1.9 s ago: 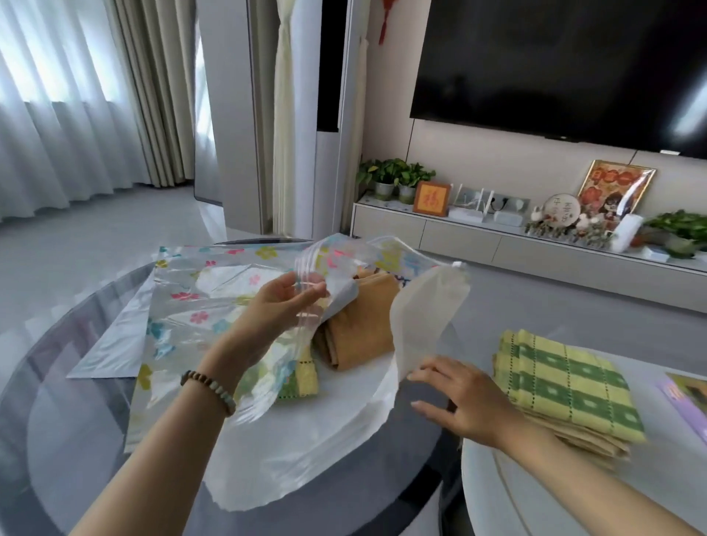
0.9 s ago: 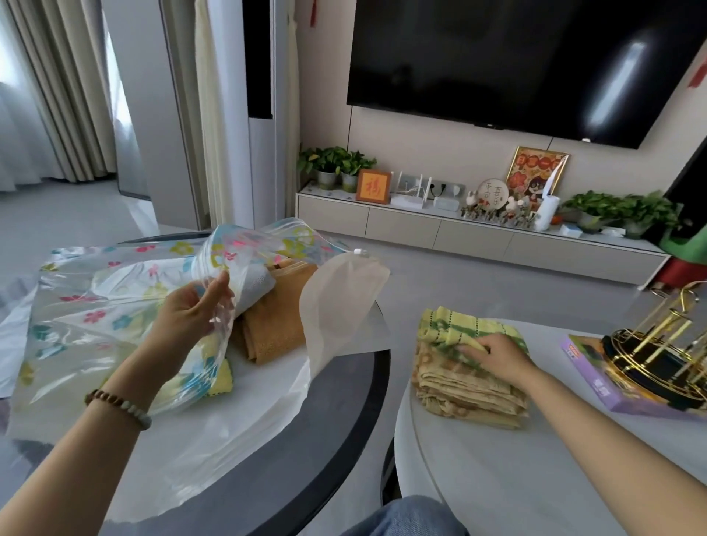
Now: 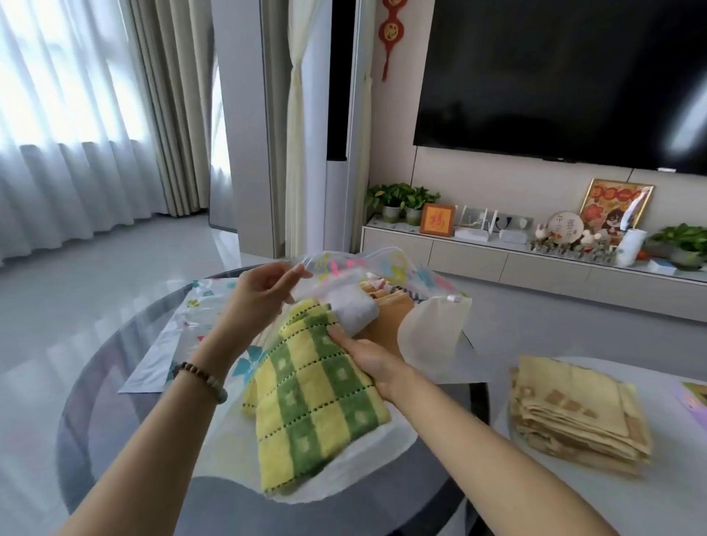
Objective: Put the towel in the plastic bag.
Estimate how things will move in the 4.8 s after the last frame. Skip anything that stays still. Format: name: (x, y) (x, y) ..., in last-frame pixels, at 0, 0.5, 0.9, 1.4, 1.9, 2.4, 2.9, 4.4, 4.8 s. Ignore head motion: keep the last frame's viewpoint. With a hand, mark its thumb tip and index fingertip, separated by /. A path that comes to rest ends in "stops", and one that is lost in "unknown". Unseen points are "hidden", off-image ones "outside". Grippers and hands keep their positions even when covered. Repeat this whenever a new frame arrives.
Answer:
clear floral plastic bag: (304, 354) (304, 364) (302, 358) (287, 361) (291, 348) (291, 348) (291, 348) (327, 345) (312, 354)
green and yellow checked towel: (315, 398) (306, 362) (312, 354) (286, 299) stops
tan Adidas towel: (580, 403) (580, 403) (580, 403) (580, 403) (579, 384) (579, 397) (566, 436) (301, 367) (298, 381)
left hand: (301, 263)/(310, 274) (295, 278)/(310, 280) (310, 279)/(324, 289) (367, 292)/(349, 266) (582, 393)/(541, 377) (569, 393)/(525, 382) (513, 383)/(498, 357) (322, 305)/(322, 301) (338, 317)/(330, 298)
right hand: (327, 329)/(316, 351) (296, 407)/(289, 377) (294, 374)/(292, 357) (482, 419)/(475, 404) (583, 394)/(591, 373) (576, 387)/(580, 374) (575, 408)/(547, 382) (283, 382)/(276, 368) (343, 409)/(330, 375)

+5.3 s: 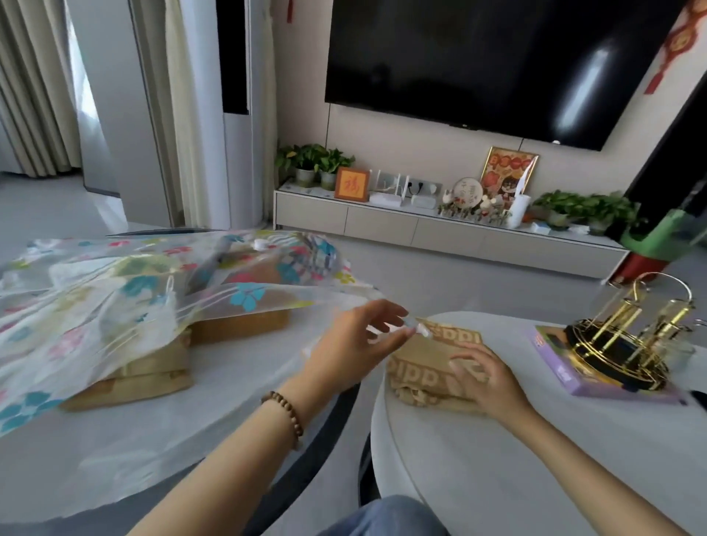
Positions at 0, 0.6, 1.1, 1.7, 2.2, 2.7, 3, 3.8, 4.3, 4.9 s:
clear floral plastic bag: (149, 337) (149, 337) (149, 337) (149, 337) (194, 322) (200, 322) (156, 337) (183, 320) stops
tan Adidas towel: (436, 359) (451, 354) (456, 393) (285, 429) (192, 409) (214, 359) (221, 362) stops
tan Adidas towel: hidden hidden hidden (441, 368) (441, 368) (441, 368) (441, 368) (450, 361) (468, 348) (328, 433)
left hand: (413, 328)/(409, 317) (461, 379)/(448, 355) (458, 327)/(459, 322) (188, 328)/(178, 273) (126, 315)/(113, 334) (144, 312)/(144, 305) (236, 311)/(232, 291) (453, 364)/(439, 324) (409, 350)/(403, 305) (169, 356)/(164, 323)
right hand: (447, 366)/(445, 362) (473, 373)/(485, 379) (503, 322)/(516, 298) (303, 353)/(281, 370) (214, 352)/(200, 376) (244, 344)/(259, 339) (348, 406)/(336, 392) (462, 350)/(471, 362) (479, 322)/(483, 313) (344, 375)/(339, 359)

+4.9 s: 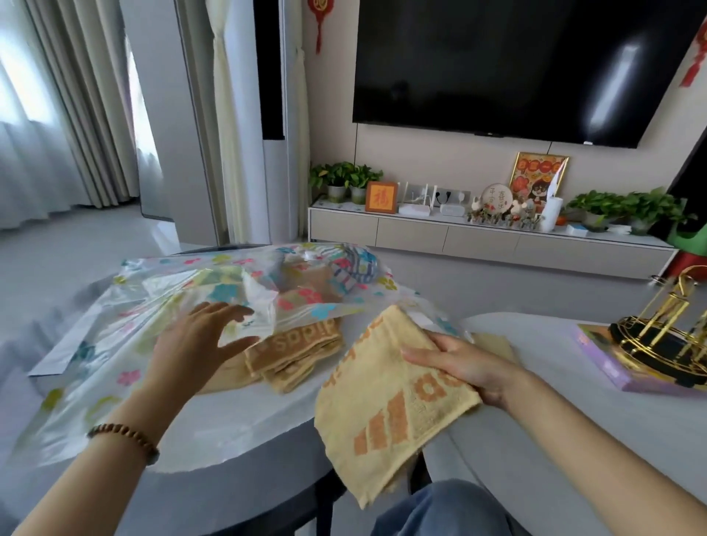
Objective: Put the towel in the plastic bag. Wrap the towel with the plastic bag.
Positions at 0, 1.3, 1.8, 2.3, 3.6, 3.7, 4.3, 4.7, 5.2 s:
clear floral plastic bag: (232, 332) (232, 332) (232, 332) (232, 332) (285, 318) (285, 320) (276, 329) (271, 314) (260, 319)
tan Adidas towel: (389, 403) (316, 325) stops
tan Adidas towel: (494, 346) (494, 346) (492, 357) (492, 365) (229, 378) (219, 350) (229, 337) (219, 298) (123, 328)
left hand: (255, 341)/(248, 315) (397, 308)/(390, 297) (482, 376)/(470, 345) (475, 364)/(487, 328) (182, 299)/(187, 300) (184, 292)/(190, 292) (174, 313)/(186, 330) (139, 305)/(144, 334) (167, 276)/(198, 299)
right hand: (401, 353)/(394, 342) (458, 388)/(444, 375) (505, 373)/(508, 380) (506, 333)/(479, 339) (239, 337)/(244, 336) (240, 307)/(265, 302) (236, 387)/(223, 370) (216, 357)/(220, 344) (201, 340)/(197, 344)

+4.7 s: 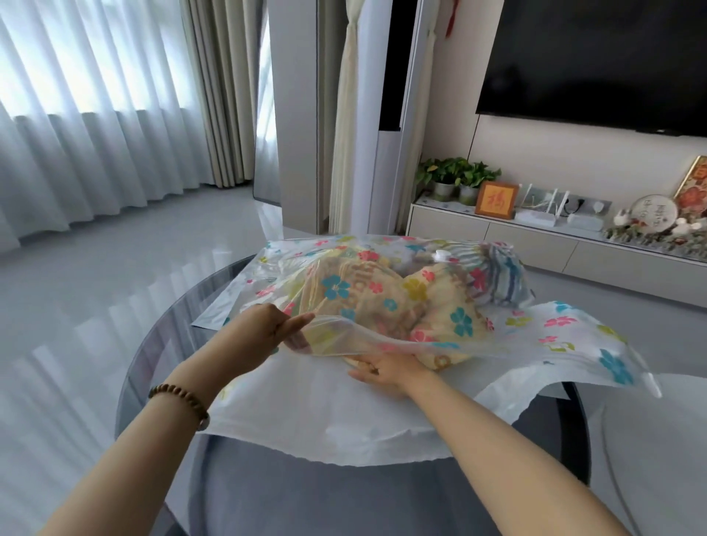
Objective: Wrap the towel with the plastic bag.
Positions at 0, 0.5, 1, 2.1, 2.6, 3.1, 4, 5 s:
clear floral plastic bag: (398, 326) (394, 335) (393, 337) (309, 348) (354, 354) (364, 351) (363, 346) (374, 351)
tan Adidas towel: (353, 304) (288, 336) stops
left hand: (308, 316)/(299, 341) (337, 286)/(354, 311) (357, 391)/(322, 344) (414, 375)/(398, 352) (557, 459)/(553, 498) (581, 446)/(595, 491) (576, 444)/(575, 436) (528, 426)/(533, 464)
right hand: (351, 370)/(350, 354) (388, 380)/(378, 381) (410, 392)/(438, 336) (462, 390)/(450, 375) (565, 434)/(554, 430) (565, 421)/(547, 424) (574, 428)/(552, 434) (583, 421)/(572, 436)

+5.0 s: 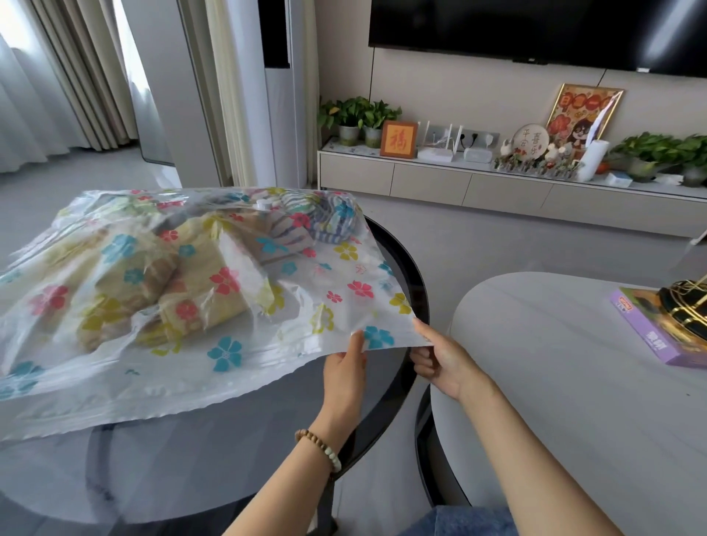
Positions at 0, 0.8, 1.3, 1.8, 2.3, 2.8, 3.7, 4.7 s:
clear floral plastic bag: (199, 287) (186, 284) (182, 290) (172, 293) (166, 294) (157, 295) (96, 314) (110, 319)
left hand: (361, 331)/(357, 361) (310, 334)/(305, 364) (284, 341)/(299, 364) (203, 353)/(208, 392) (122, 376)/(112, 422) (13, 391)/(51, 409) outside outside
right hand: (411, 319)/(401, 333) (407, 324)/(400, 325) (303, 336)/(299, 338) (236, 348)/(232, 368) (252, 345)/(249, 370) (177, 349)/(179, 367) outside outside

